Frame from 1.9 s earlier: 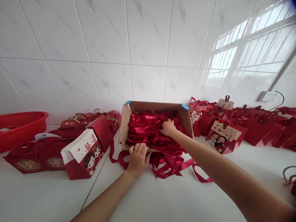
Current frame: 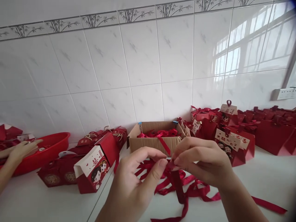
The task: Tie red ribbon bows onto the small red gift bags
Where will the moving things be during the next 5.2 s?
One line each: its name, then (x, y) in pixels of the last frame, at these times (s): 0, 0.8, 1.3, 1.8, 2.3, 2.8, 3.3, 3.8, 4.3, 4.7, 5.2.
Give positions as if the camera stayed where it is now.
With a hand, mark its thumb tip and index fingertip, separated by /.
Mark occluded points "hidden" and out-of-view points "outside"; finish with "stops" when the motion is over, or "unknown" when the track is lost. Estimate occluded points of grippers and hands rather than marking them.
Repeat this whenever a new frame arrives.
red gift bag with cartoon couple and white flap: (92, 170) (92, 170) (92, 170) (98, 170) (124, 166) (160, 160) (161, 160) (162, 161) (165, 159) stops
short dark red strap with gold pin: (177, 180) (166, 170) (162, 175) (178, 172) (187, 172) (161, 162) (157, 163) (157, 164) (160, 162) (157, 165) (162, 158)
left hand: (164, 158)/(167, 160) (164, 171)/(167, 170) (163, 165)/(164, 176) (109, 144)/(104, 142) unknown
right hand: (179, 159)/(178, 169) (170, 169)/(169, 181) (172, 178)/(166, 193) (182, 159)/(176, 172) (194, 156)/(193, 166) (165, 154)/(172, 151) (161, 151)/(165, 151) (162, 152)/(167, 151) (168, 148)/(171, 153) (163, 150)/(165, 153) (166, 150)/(168, 153)

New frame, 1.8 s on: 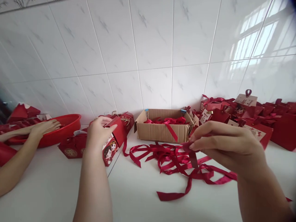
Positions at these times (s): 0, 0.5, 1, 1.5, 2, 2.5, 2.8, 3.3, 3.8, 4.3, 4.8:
red gift bag with cartoon couple and white flap: (108, 148) (132, 146) (169, 143) (170, 143) (172, 144) (174, 143) (174, 143) (176, 143) (178, 139) (184, 137) (173, 146)
short dark red strap with gold pin: (192, 154) (205, 154) (174, 144) (169, 145) (169, 145) (173, 144) (169, 147) (175, 140) (180, 126) (168, 125) (150, 135)
right hand: (197, 143)/(191, 154) (212, 140)/(214, 149) (178, 137)/(187, 134) (173, 134)/(179, 134) (174, 135)/(181, 134) (181, 131)/(186, 136) (175, 133)/(179, 136) (179, 133)/(182, 136) (179, 125)/(194, 128) (184, 122)/(199, 126) (173, 156)/(187, 155)

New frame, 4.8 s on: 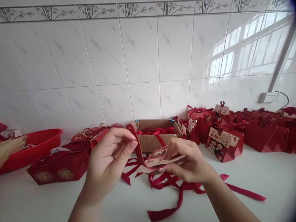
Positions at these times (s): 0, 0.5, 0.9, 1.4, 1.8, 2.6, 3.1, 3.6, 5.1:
red gift bag with cartoon couple and white flap: (162, 158) (170, 156) (171, 155) (173, 152) (171, 149) (161, 154) (166, 149) (169, 144) (209, 144)
short dark red strap with gold pin: (138, 148) (149, 161) (151, 161) (154, 168) (155, 163) (146, 170) (154, 172) (157, 158) (214, 133)
left hand: (135, 142)/(131, 138) (155, 155)/(160, 155) (156, 156)/(160, 154) (157, 160)/(162, 159) (157, 160)/(163, 156) (150, 145)/(161, 154) (160, 152)/(166, 153) (155, 163)/(169, 148) unknown
right hand: (161, 167)/(173, 165) (166, 165)/(177, 162) (170, 163)/(181, 163) (169, 162)/(181, 161) (168, 157)/(179, 157) (167, 163)/(175, 169) (171, 158)/(180, 165) (172, 152)/(182, 155) (213, 133)/(218, 136)

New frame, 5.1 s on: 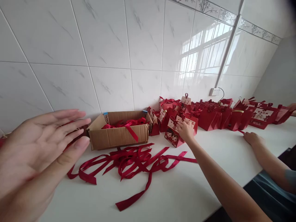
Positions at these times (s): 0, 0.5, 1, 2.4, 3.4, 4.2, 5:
cardboard box of red ribbons: (120, 130) (120, 130) (120, 130) (120, 136) (117, 138) (117, 138) (120, 138)
right hand: (177, 122)/(181, 124) (173, 137)/(178, 142) (167, 148)/(165, 148) (128, 140)/(128, 142) (138, 122)/(136, 122) (124, 131)/(127, 133) (114, 151)/(115, 148)

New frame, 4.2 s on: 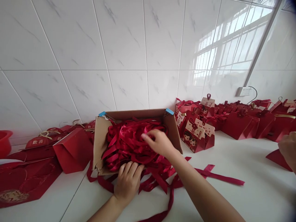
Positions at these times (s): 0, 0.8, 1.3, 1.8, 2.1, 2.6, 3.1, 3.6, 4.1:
long dark red strap with gold pin: hidden hidden hidden hidden hidden hidden (163, 107) (172, 112) (172, 122)
left hand: (140, 168)/(143, 167) (141, 171)/(144, 171) (140, 170)/(145, 171) (140, 171)/(145, 167) (139, 171)/(146, 168) (138, 170)/(146, 169) (140, 161)/(144, 157) (146, 135)/(144, 122) (159, 150)/(160, 151)
right hand: (144, 136)/(145, 137) (133, 157)/(133, 153) (152, 136)/(149, 130) (151, 151)/(150, 154) (156, 132)/(156, 135) (145, 131)/(146, 128) (158, 121)/(156, 119) (174, 129)/(171, 125) (171, 158)/(166, 150)

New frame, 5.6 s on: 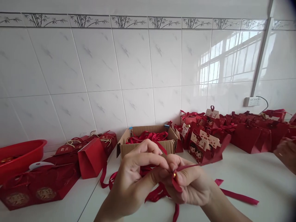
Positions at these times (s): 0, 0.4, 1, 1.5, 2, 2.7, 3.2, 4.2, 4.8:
plain red gift bag: (92, 158) (92, 158) (94, 158) (103, 149) (165, 151) (166, 155) (168, 146) (170, 153) (171, 152)
long dark red strap with gold pin: (197, 164) (193, 152) (197, 143) (224, 158) (185, 179) (176, 187) (193, 183) (153, 145) (154, 159)
left hand: (166, 165)/(171, 174) (162, 157)/(166, 163) (91, 151)/(82, 154) (89, 132)/(90, 138) (152, 142)/(151, 137) (154, 144)/(158, 147) (159, 155)/(163, 153) (145, 151)/(152, 142) (155, 155)/(162, 153)
right hand: (179, 177)/(169, 168) (171, 168)/(166, 162) (182, 158)/(181, 151) (173, 157)/(173, 152) (174, 146)/(172, 145) (171, 151)/(168, 151) (177, 151)/(185, 147) (169, 162)/(174, 166) (167, 164)/(175, 165)

